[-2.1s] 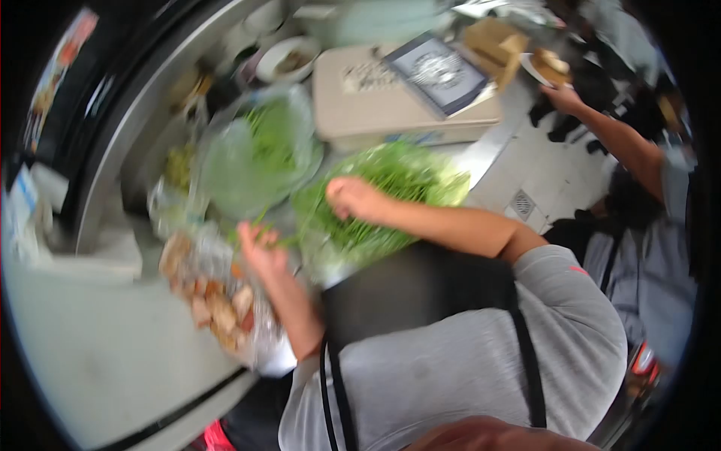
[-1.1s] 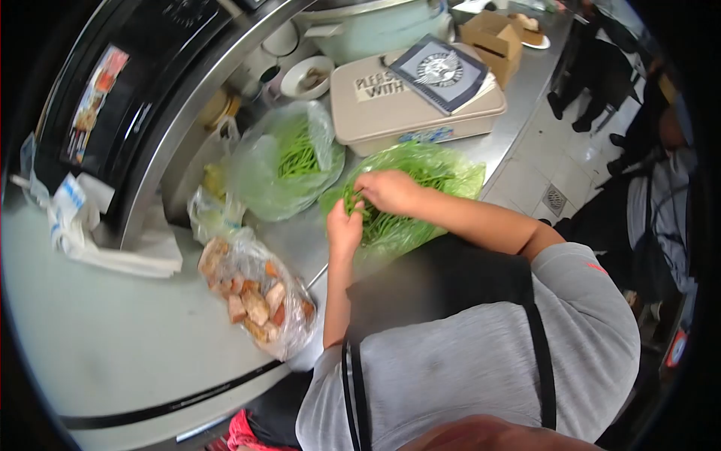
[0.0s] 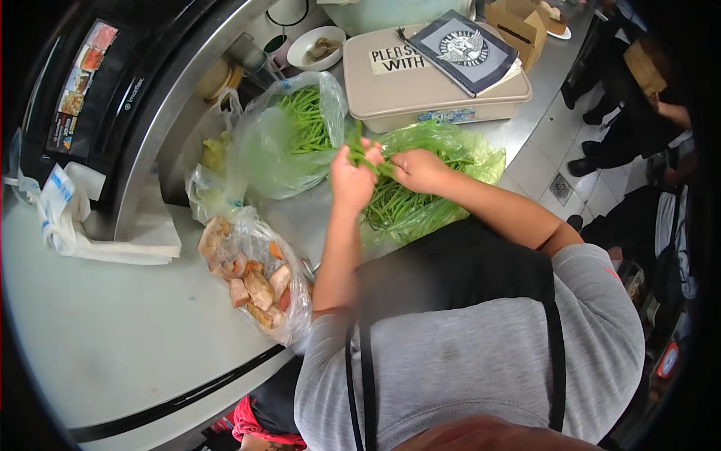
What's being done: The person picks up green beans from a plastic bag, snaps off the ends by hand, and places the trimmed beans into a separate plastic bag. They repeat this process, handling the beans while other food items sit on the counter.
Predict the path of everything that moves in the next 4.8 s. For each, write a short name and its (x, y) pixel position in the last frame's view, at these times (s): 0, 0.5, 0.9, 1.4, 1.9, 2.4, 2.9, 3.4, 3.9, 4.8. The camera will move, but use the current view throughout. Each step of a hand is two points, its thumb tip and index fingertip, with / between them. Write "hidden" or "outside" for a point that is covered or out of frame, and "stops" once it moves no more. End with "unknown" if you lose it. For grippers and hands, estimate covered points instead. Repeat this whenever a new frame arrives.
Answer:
left hand: (373, 146)/(368, 144) (269, 127)/(269, 122) (284, 134)/(273, 108) (303, 124)/(297, 126) (343, 107)/(326, 99) (385, 196)/(382, 183) (371, 201)/(364, 192) (365, 159)/(352, 152) (401, 176)/(387, 162) (406, 177)/(404, 168)
right hand: (396, 171)/(399, 170) (408, 170)/(412, 171) (405, 166)/(405, 165) (409, 170)/(408, 168) (410, 172)/(410, 170) (417, 203)/(406, 171) (424, 173)/(411, 155) (427, 138)/(411, 118) (433, 159)/(416, 138) (436, 175)/(440, 172)

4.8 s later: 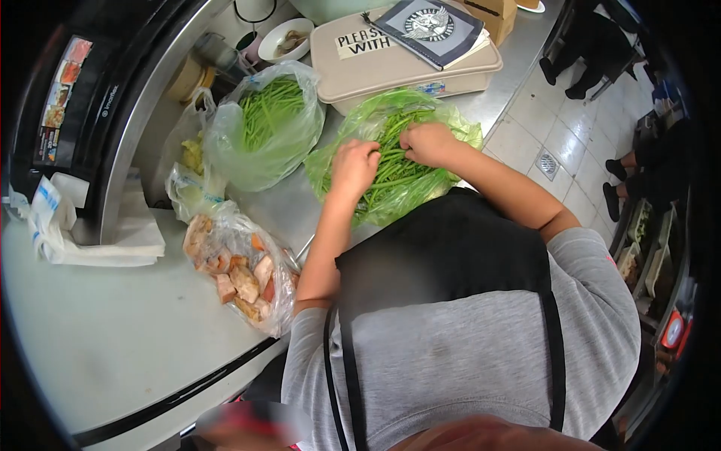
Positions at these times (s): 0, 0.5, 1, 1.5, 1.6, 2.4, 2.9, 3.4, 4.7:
bunch of green beans: hidden (373, 135) (341, 126) (335, 143) (324, 148) (348, 137) (355, 128) (335, 128) (364, 125)
left hand: (378, 155)/(375, 147) (372, 141)/(369, 139) (336, 121)/(336, 117) (313, 129)/(316, 128) (316, 125)/(320, 127) (357, 132)/(359, 131) (365, 125)/(369, 127) (334, 122)/(341, 123) (377, 128)/(383, 131)
right hand: (408, 151)/(412, 148) (380, 131)/(388, 131) (380, 147)/(384, 145) (388, 111)/(390, 119) (394, 103)/(397, 110) (403, 134)/(405, 130) (374, 122)/(375, 132) (385, 137)/(384, 131) (374, 113)/(377, 116)

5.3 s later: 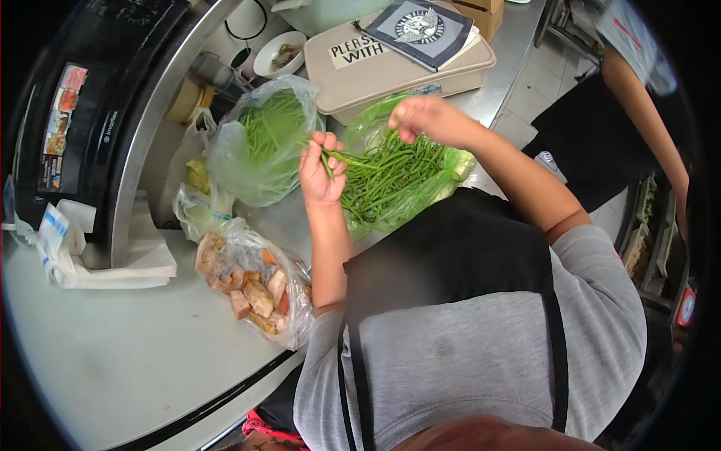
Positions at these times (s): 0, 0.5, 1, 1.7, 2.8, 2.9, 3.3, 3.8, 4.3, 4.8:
bunch of green beans: (331, 156) (344, 148) (345, 147) (375, 144) (339, 167) (339, 167) (380, 167) (329, 149) (329, 160) (316, 160)
left hand: (312, 139)/(320, 140) (335, 137)/(343, 138) (348, 135)/(355, 135) (387, 152)/(379, 145) (312, 140)/(324, 147) (326, 142)/(333, 151) (391, 177)/(377, 171) (339, 140)/(339, 140) (324, 142)/(324, 141) (315, 148)/(310, 146)
right hand: (395, 117)/(396, 130) (397, 131)/(397, 130) (394, 133)/(398, 134) (392, 138)/(398, 139) (407, 154)/(417, 156) (408, 170)/(416, 164) (403, 163)/(402, 160) (380, 150)/(386, 152) (364, 167)/(367, 172) (362, 157)/(362, 169)

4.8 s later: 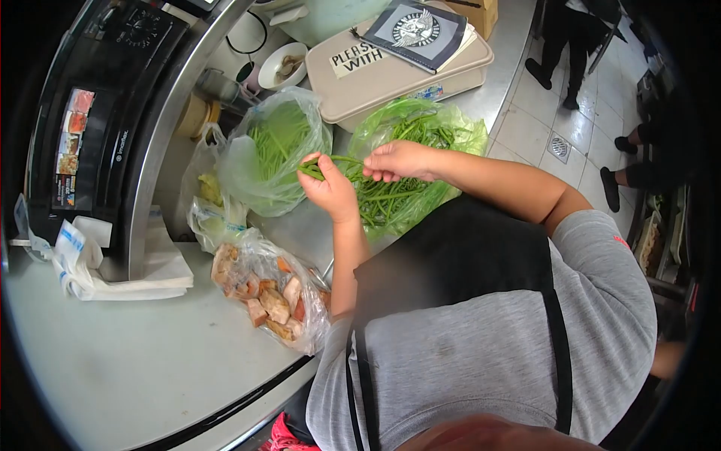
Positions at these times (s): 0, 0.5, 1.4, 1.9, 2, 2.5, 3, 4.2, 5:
bunch of green beans: (322, 169) (332, 178) (335, 158) (341, 170) (344, 171) (377, 176) (354, 165) (371, 159) (334, 170)
left hand: (320, 157)/(316, 156) (324, 161)/(325, 165) (345, 150)/(345, 149) (339, 153)/(341, 151) (338, 154)/(340, 153) (388, 183)/(376, 179) (365, 160)/(363, 158) (381, 163)/(373, 158) (326, 154)/(328, 151)
right hand: (367, 164)/(368, 175) (392, 124)/(389, 125) (377, 152)/(378, 153) (374, 140)/(378, 146) (374, 125)/(377, 132) (408, 159)/(403, 159) (391, 129)/(390, 129) (390, 155)/(391, 149) (379, 159)/(384, 156)

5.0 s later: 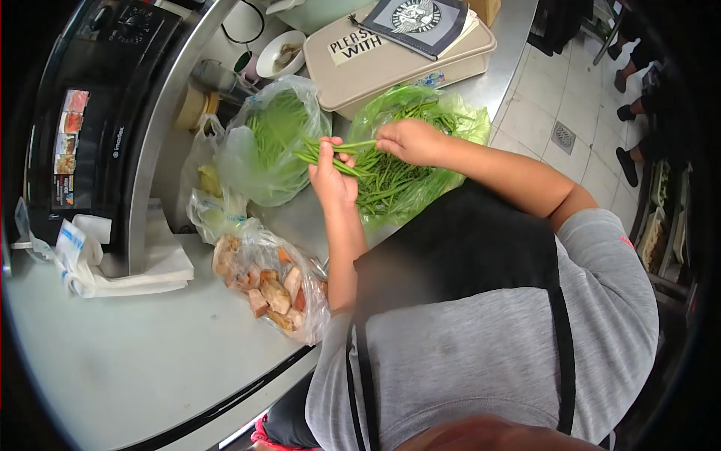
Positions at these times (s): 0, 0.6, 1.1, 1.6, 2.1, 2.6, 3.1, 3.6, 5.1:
bunch of green beans: (332, 159) (340, 172) (355, 152) (356, 157) (339, 168) (342, 171) (356, 155) (350, 170) hidden
left hand: (324, 143)/(325, 139) (329, 148)/(334, 152) (364, 156)/(358, 154) (368, 151)/(369, 149) (324, 148)/(328, 144) (341, 151)/(342, 154) (371, 145)/(367, 141) (340, 154)/(343, 150) (344, 133)/(343, 125)
right hand: (378, 147)/(383, 144) (406, 185)/(406, 183) (391, 142)/(390, 132) (386, 101)/(391, 97) (374, 132)/(378, 134) (393, 151)/(393, 148) (367, 129)/(367, 127) (385, 140)/(391, 146) (407, 127)/(406, 122)

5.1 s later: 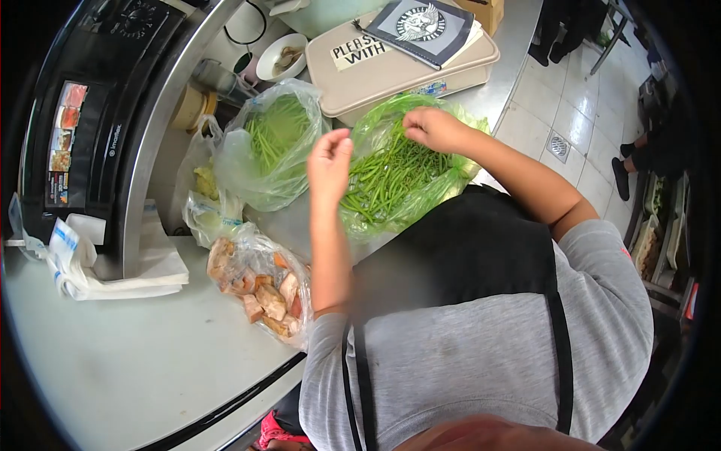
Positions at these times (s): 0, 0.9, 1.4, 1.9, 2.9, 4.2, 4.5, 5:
single green bean: hidden (384, 136) (396, 129) (398, 153) (357, 127) hidden hidden hidden
left hand: (348, 140)/(346, 132) (383, 142)/(384, 145) (392, 139)/(398, 147) (394, 165)/(400, 175) (352, 122)/(359, 117) (346, 157)/(350, 162) (365, 187)/(358, 182) (353, 181)/(344, 180)
right hand: (409, 136)/(408, 131) (393, 123)/(394, 117) (397, 99)/(398, 109) (411, 143)/(403, 138) (379, 142)/(382, 149) (382, 167)/(380, 162) (402, 157)/(398, 151) (407, 177)/(399, 171)

